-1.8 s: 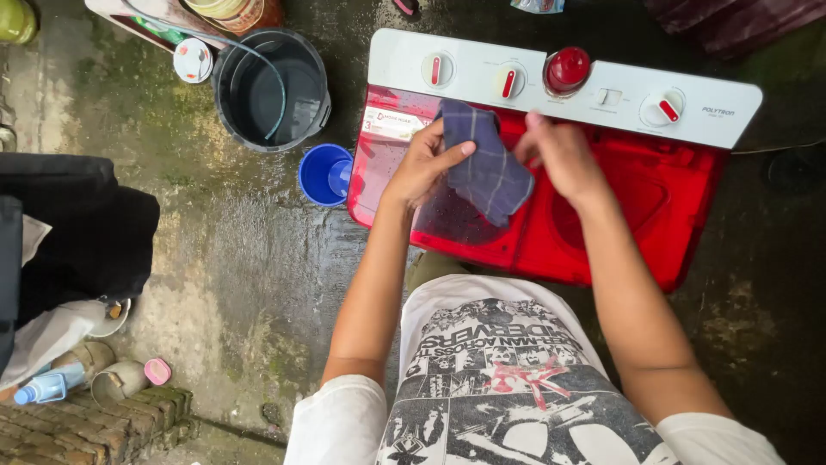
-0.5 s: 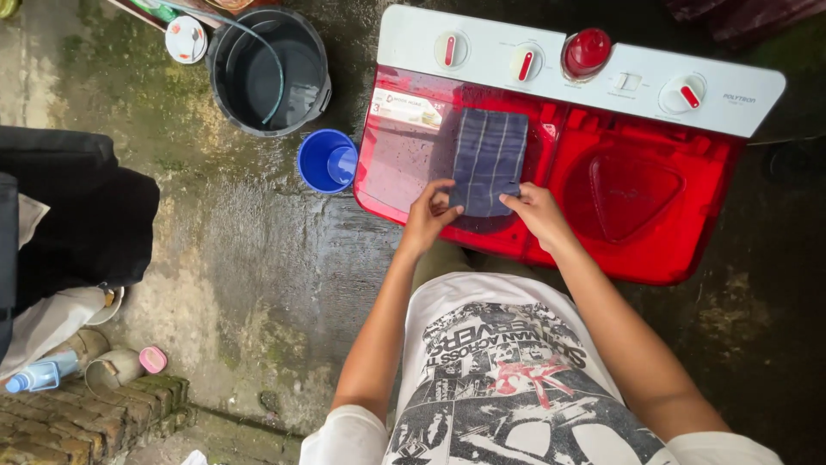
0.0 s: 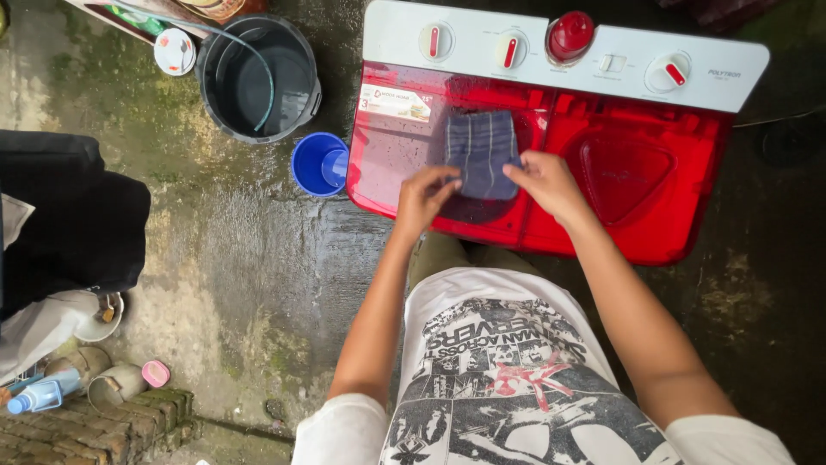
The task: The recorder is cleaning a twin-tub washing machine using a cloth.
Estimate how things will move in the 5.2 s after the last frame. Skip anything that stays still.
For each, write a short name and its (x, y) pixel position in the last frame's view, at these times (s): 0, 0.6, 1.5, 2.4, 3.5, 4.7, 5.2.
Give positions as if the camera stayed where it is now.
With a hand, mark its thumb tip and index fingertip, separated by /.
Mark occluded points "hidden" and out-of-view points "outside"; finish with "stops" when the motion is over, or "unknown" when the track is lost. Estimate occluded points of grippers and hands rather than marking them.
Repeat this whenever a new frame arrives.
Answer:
dark blue checked cloth: (483, 155) (452, 158) (466, 143) (460, 155) (402, 157) outside (414, 48)
left hand: (458, 185)/(456, 173) (443, 147)/(402, 83) (411, 141)/(402, 125) (379, 122)/(369, 99) (302, 167)/(309, 132) (391, 76)/(374, 54) (395, 71)/(377, 49)
right hand: (506, 167)/(513, 174) (463, 146)/(457, 133) (449, 144)/(445, 113) (454, 179)/(439, 149) (374, 170)/(385, 133) (385, 17)/outside (394, 66)/(405, 31)

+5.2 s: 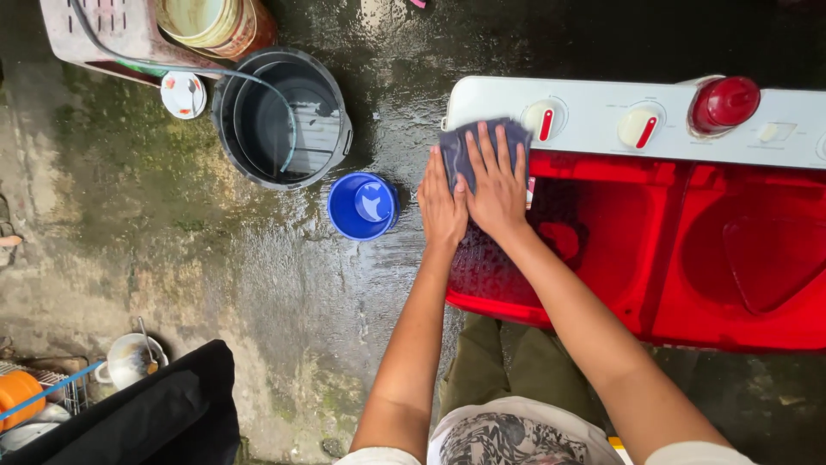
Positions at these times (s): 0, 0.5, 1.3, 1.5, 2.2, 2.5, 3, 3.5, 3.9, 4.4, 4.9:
dark blue checked cloth: (484, 152) (483, 156) (483, 155) (481, 151) (438, 164) (422, 138) (408, 153) (384, 116) (400, 135) (414, 163) (455, 177)
left hand: (461, 178)/(435, 149) (463, 172)/(433, 144) (462, 183)/(433, 153) (458, 188)/(433, 157) (358, 202)/(354, 154) (338, 180)/(344, 130) (336, 178)/(344, 133) (321, 173)/(331, 128) (358, 150)/(356, 120) (356, 167)/(359, 126) (376, 175)/(369, 136)
right hand: (461, 175)/(472, 133) (460, 183)/(462, 146) (461, 186)/(453, 155) (463, 185)/(456, 153) (415, 191)/(410, 154) (395, 169)/(391, 131) (381, 181)/(376, 141) (373, 116)/(389, 86) (405, 141)/(398, 121) (408, 171)/(407, 145) (453, 185)/(447, 158)

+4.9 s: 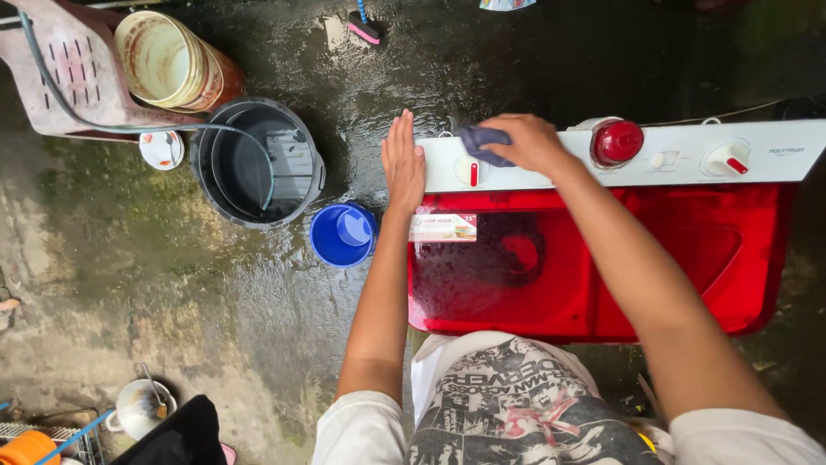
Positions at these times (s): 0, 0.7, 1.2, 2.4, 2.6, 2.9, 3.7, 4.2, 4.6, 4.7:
dark blue checked cloth: (488, 143) (523, 130) (508, 201) (518, 125) (517, 136) (516, 194) (366, 119) (400, 171) (381, 116) (382, 139)
left hand: (418, 144)/(409, 112) (457, 161)/(440, 130) (462, 189)/(450, 157) (465, 191)/(450, 156) (466, 195)/(449, 159) (460, 199)/(444, 163) (326, 164)/(330, 127) (327, 151)/(330, 110) (323, 148)/(326, 107) (330, 152)/(332, 112)
right hand: (487, 150)/(480, 127) (504, 158)/(511, 114) (493, 234)/(496, 193) (490, 151)/(497, 100) (492, 166)/(497, 115) (497, 220)/(499, 178) (347, 146)/(343, 99) (379, 187)/(393, 146) (357, 133)/(371, 88) (364, 166)/(368, 122)

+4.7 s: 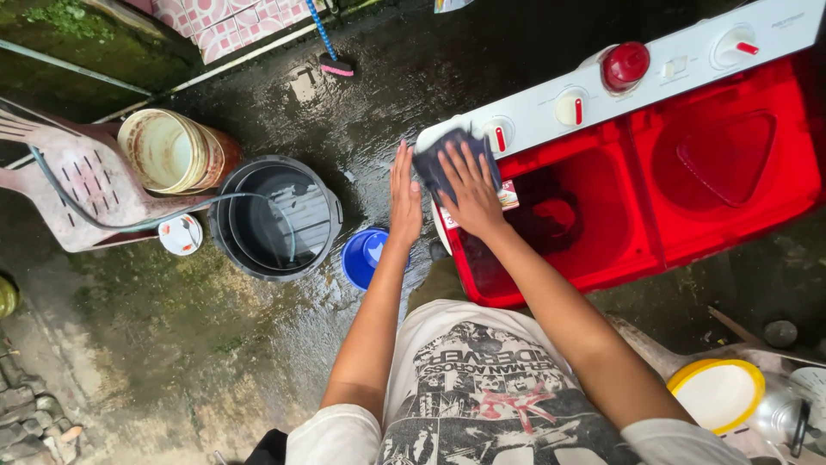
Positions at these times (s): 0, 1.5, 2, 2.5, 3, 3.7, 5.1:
dark blue checked cloth: (456, 164) (483, 126) (505, 199) (532, 178) (468, 153) (530, 186) (529, 169)
left hand: (416, 181)/(410, 147) (458, 195)/(435, 165) (445, 202)/(422, 173) (450, 209)/(433, 178) (438, 215)/(419, 179) (442, 216)/(429, 180) (471, 193)/(457, 160)
right hand: (440, 192)/(443, 150) (469, 159)/(454, 163) (488, 231)/(484, 193) (507, 207)/(520, 162) (457, 191)/(443, 145) (513, 212)/(522, 171) (547, 186)/(542, 157)

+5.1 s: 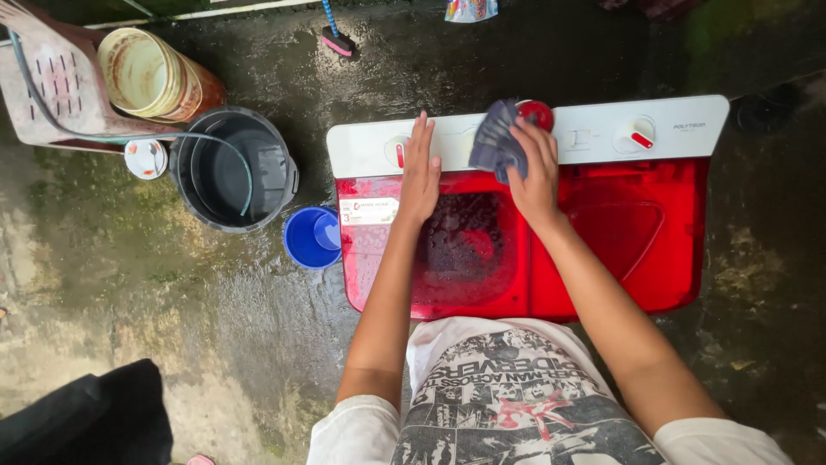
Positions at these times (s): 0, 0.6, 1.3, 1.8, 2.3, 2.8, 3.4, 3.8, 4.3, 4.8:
dark blue checked cloth: (498, 141) (469, 141) (446, 160) (506, 153) (499, 172) (472, 171) (441, 230) (434, 218) (444, 220) (394, 263)
left hand: (438, 154)/(430, 119) (435, 151)/(428, 117) (424, 144)/(421, 114) (415, 144)/(429, 117) (411, 163)/(433, 130) (409, 176)/(426, 150) (391, 184)/(404, 158) (387, 227)/(397, 196) (345, 280)/(350, 244) (283, 313)/(291, 278)
right hand: (514, 161)/(513, 129) (473, 153)/(472, 132) (429, 159)/(436, 150) (494, 150)/(513, 153) (492, 168)/(508, 168) (452, 174)/(465, 169) (426, 261)/(422, 236) (419, 253)/(413, 216) (422, 248)/(423, 210) (408, 282)/(390, 246)

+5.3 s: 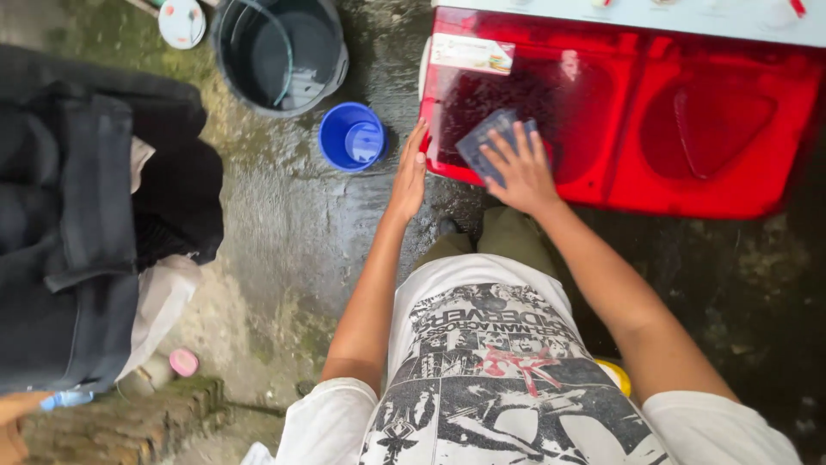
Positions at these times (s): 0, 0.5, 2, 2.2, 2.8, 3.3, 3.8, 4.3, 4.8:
dark blue checked cloth: (499, 146) (502, 153) (550, 130) (588, 97) (670, 133) (615, 134) (601, 117) (628, 31) (647, 3)
left hand: (420, 151)/(427, 125) (463, 141)/(465, 115) (510, 133)/(487, 99) (513, 133)/(497, 99) (522, 141)/(524, 111) (575, 133)/(580, 103) (579, 109)/(577, 83) (571, 95)/(564, 75) (618, 19)/outside
right hand: (489, 180)/(485, 145) (483, 182)/(486, 148) (558, 166)/(542, 133) (555, 127)/(570, 89) (630, 155)/(656, 126) (604, 166)/(612, 131) (588, 153)/(581, 117) (607, 61)/(624, 12) (637, 42)/outside

